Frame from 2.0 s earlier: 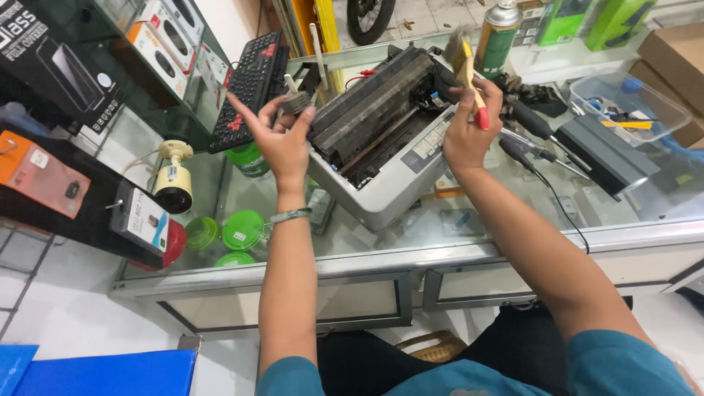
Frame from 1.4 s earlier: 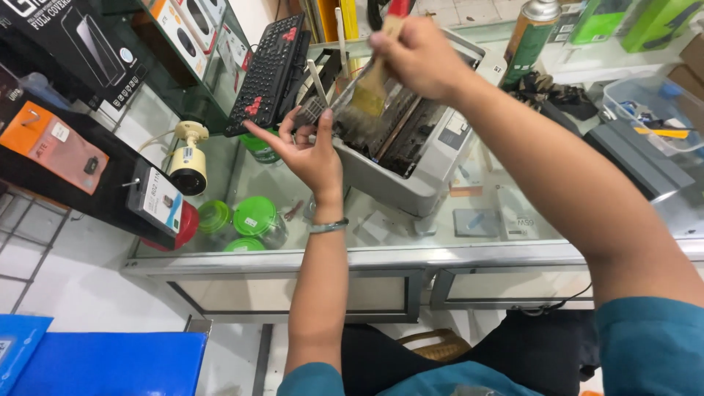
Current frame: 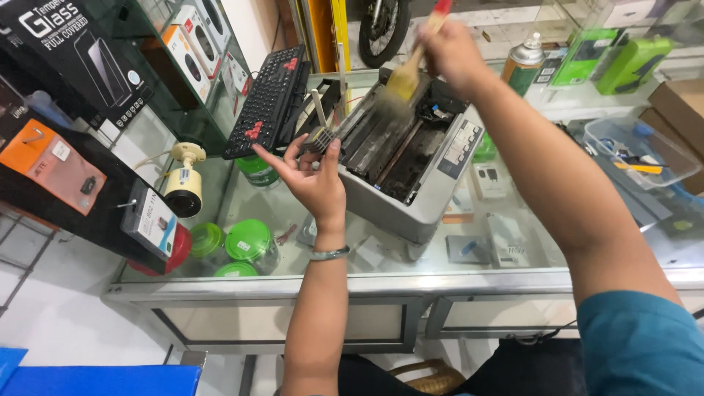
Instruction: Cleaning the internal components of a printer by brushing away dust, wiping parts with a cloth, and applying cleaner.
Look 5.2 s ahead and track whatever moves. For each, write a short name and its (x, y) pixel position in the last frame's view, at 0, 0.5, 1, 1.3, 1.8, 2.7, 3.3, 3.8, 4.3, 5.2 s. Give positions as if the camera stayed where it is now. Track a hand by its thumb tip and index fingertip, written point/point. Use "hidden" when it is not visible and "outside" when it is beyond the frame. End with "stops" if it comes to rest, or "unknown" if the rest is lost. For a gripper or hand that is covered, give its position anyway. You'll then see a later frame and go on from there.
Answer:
wooden paintbrush with red tip: (409, 73) (434, 37) (437, 11) (369, 119) (451, 15) (376, 108) (445, 17) (444, 32) (443, 43) (479, 68)
finned print head with yellow label: (319, 140) (323, 142) (322, 143) (306, 145) (307, 148) (312, 147) (322, 146) (321, 145) (325, 144) (318, 139)
left hand: (332, 142)/(254, 148) (336, 144)/(257, 149) (336, 146)/(257, 152) (315, 149)/(252, 159) (324, 150)/(252, 161) (326, 149)/(253, 156) (338, 153)/(257, 159) (337, 148)/(258, 154) (338, 146)/(262, 149) (328, 140)/(257, 151)
right hand: (419, 30)/(420, 51) outside/(454, 5) (437, 6)/(442, 28) (369, 84)/(371, 100) (422, 27)/(423, 44) (380, 66)/(384, 87) (426, 12)/(436, 37) unknown

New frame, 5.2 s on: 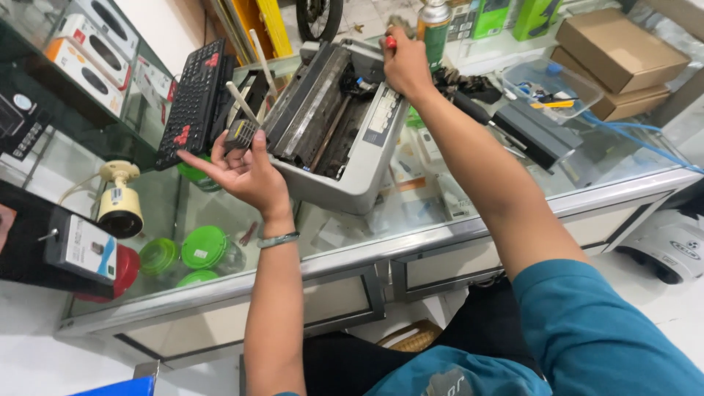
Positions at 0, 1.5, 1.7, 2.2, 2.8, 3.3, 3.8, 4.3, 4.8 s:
grey dot-matrix printer: (336, 123) (340, 154) stops
wooden paintbrush with red tip: (395, 35) (415, 77) (407, 96) (412, 108) (424, 61) (411, 82) (422, 64) (433, 30) (403, 57)
finned print head with yellow label: (241, 135) (237, 105) (291, 100) (329, 97) (287, 73) (288, 63) (273, 69) (237, 55) (230, 53)
left hand: (251, 135)/(179, 158) (250, 111)/(155, 80) (298, 110)/(236, 49) (317, 108)/(300, 42) (292, 93)/(240, 5) (293, 83)/outside (273, 86)/outside (247, 74)/outside (244, 72)/outside
right hand: (386, 39)/(387, 39) (437, 33)/(443, 60) (431, 46)/(424, 69) (444, 29)/(442, 49) (458, 79)/(444, 65) (429, 103)/(419, 97) (437, 78)/(430, 65) (464, 20)/(451, 17) (424, 33)/(412, 42)

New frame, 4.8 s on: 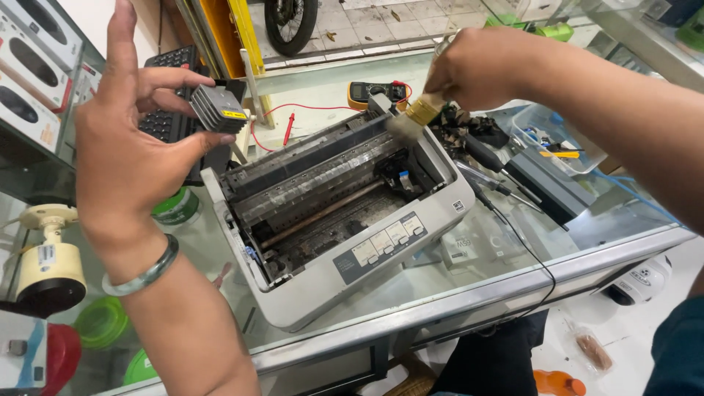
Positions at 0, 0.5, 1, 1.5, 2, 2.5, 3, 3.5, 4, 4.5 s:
wooden paintbrush with red tip: (421, 110) (426, 79) (387, 39) (393, 73) (286, 138) (297, 150) (256, 180) (433, 94) (369, 137) (442, 97)
finned print head with yellow label: (219, 109) (216, 109) (216, 112) (201, 108) (151, 101) (150, 101) (142, 102) (155, 111) (162, 111) (190, 115)
left hand: (233, 127)/(125, 5) (228, 128)/(118, 3) (228, 130)/(117, 7) (224, 126)/(76, 10) (187, 115)/outside (188, 116)/(42, 31) (184, 116)/outside (189, 123)/outside (190, 125)/outside (205, 119)/(52, 3)
right hand: (450, 88)/(432, 93) (463, 55)/(434, 59) (424, 27)/(407, 26) (423, 69)/(404, 59) (322, 158)/(332, 146) (323, 158)/(328, 148) (288, 165)/(285, 156) (452, 77)/(471, 78) (369, 146)/(411, 117) (468, 107)/(460, 95)

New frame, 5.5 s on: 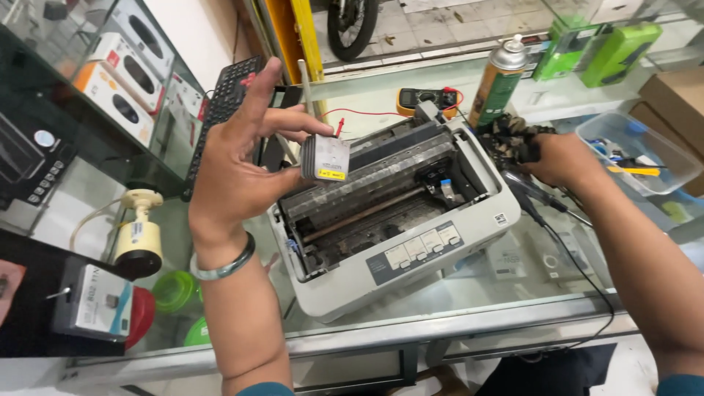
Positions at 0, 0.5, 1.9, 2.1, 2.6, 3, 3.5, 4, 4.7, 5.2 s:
finned print head with yellow label: (326, 158) (327, 146) (355, 148) (359, 145) (364, 138) (355, 125) (375, 136) (374, 133) (369, 133) (430, 85)
dark camouflage cloth: (517, 141) (513, 138) (536, 132) (487, 130) (392, 161) (399, 176) (406, 191) (416, 152) (392, 178) (424, 148)
left hand: (310, 157)/(274, 68) (324, 164)/(307, 81) (352, 166)/(341, 79) (350, 159)/(343, 76) (356, 148)/(339, 72) (342, 130)/(316, 71) (353, 137)/(354, 74) (358, 156)/(365, 81) (362, 145)/(383, 84) (373, 168)/(378, 139)
right hand: (520, 169)/(535, 152) (534, 163)/(530, 131) (571, 107)/(563, 103) (512, 108)/(504, 105) (398, 152)/(382, 143) (410, 143)/(412, 146) (389, 130)/(391, 111) (439, 85)/(414, 87) (386, 133)/(381, 106) (449, 113)/(437, 63)

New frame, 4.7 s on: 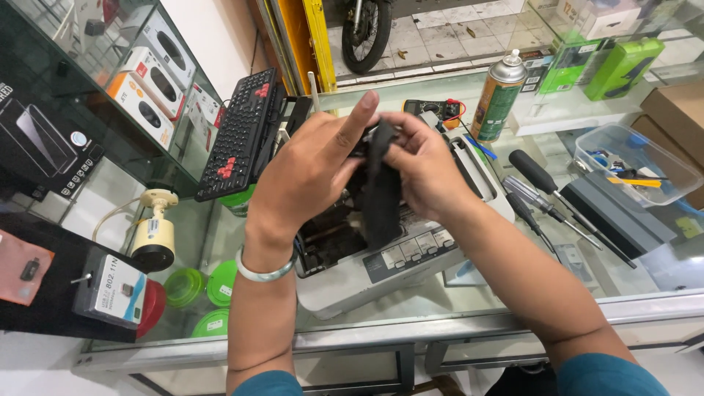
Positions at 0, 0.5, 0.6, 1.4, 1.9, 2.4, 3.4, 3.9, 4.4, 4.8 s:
finned print head with yellow label: (363, 145) (422, 102) (428, 105) (378, 122) (388, 120) (614, 79) (457, 145) (304, 132) (291, 163) (294, 156)
dark camouflage cloth: (380, 187) (406, 159) (400, 158) (379, 179) (384, 181) (548, 171) (499, 186) (517, 240) stops
green and orange spray can: (497, 98) (497, 98) (497, 98) (497, 98) (497, 98) (497, 98) (497, 98) (497, 98) (522, 47) (494, 56)
left hand: (358, 157)/(369, 103) (368, 178)/(374, 151) (353, 162)/(364, 146) (373, 137)/(356, 116) (362, 149)/(365, 124) (501, 154)/(514, 106) (470, 153)/(455, 136) (266, 129)/(317, 122) (259, 161)/(296, 136) (261, 153)/(302, 138)
right hand: (380, 146)/(377, 121) (438, 129)/(430, 82) (439, 126)/(433, 84) (399, 130)/(383, 121) (406, 134)/(388, 131) (611, 98)/(591, 89) (521, 150)/(522, 132) (468, 97)/(523, 39) (515, 43)/outside (504, 70)/outside

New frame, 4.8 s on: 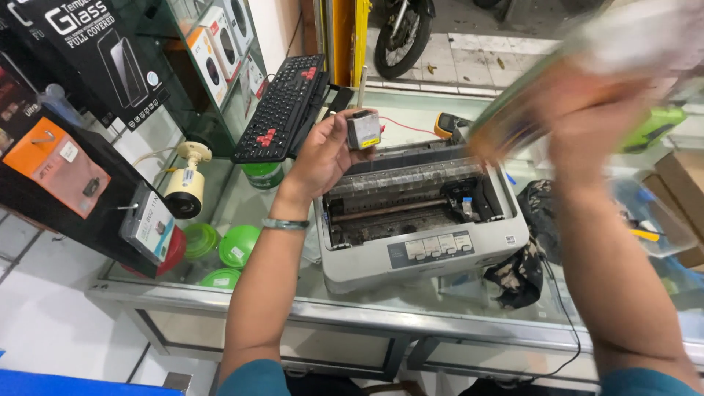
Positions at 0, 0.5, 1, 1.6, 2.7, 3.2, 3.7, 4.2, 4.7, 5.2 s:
finned print head with yellow label: (364, 130) (346, 144) (343, 147) (341, 142) (316, 134) (352, 199) (467, 256) (496, 252) (491, 260) (495, 270)
dark camouflage cloth: (530, 247) (530, 247) (530, 247) (530, 247) (530, 247) (530, 247) (557, 229) (539, 273) (514, 280) (523, 290)
green and orange spray can: (561, 82) (545, 110) (407, 189) (402, 176) (536, 108) (541, 137) stops
left hand: (341, 119)/(372, 116) (325, 144)/(351, 128) (319, 147)/(347, 128) (315, 140)/(347, 125) (293, 130)/(328, 124) (334, 187)/(374, 190) (450, 235)/(486, 255) (479, 230)/(513, 243) (478, 247)/(508, 255) (478, 247)/(508, 256)
right hand: (563, 98)/(619, 33) (510, 123)/(572, 61) (382, 193)/(351, 135) (370, 181)/(339, 125) (517, 90)/(553, 72) (556, 140)/(581, 133) (590, 187)/(591, 199) (513, 282)/(510, 288) (494, 310)/(489, 306) (502, 318)/(497, 315)

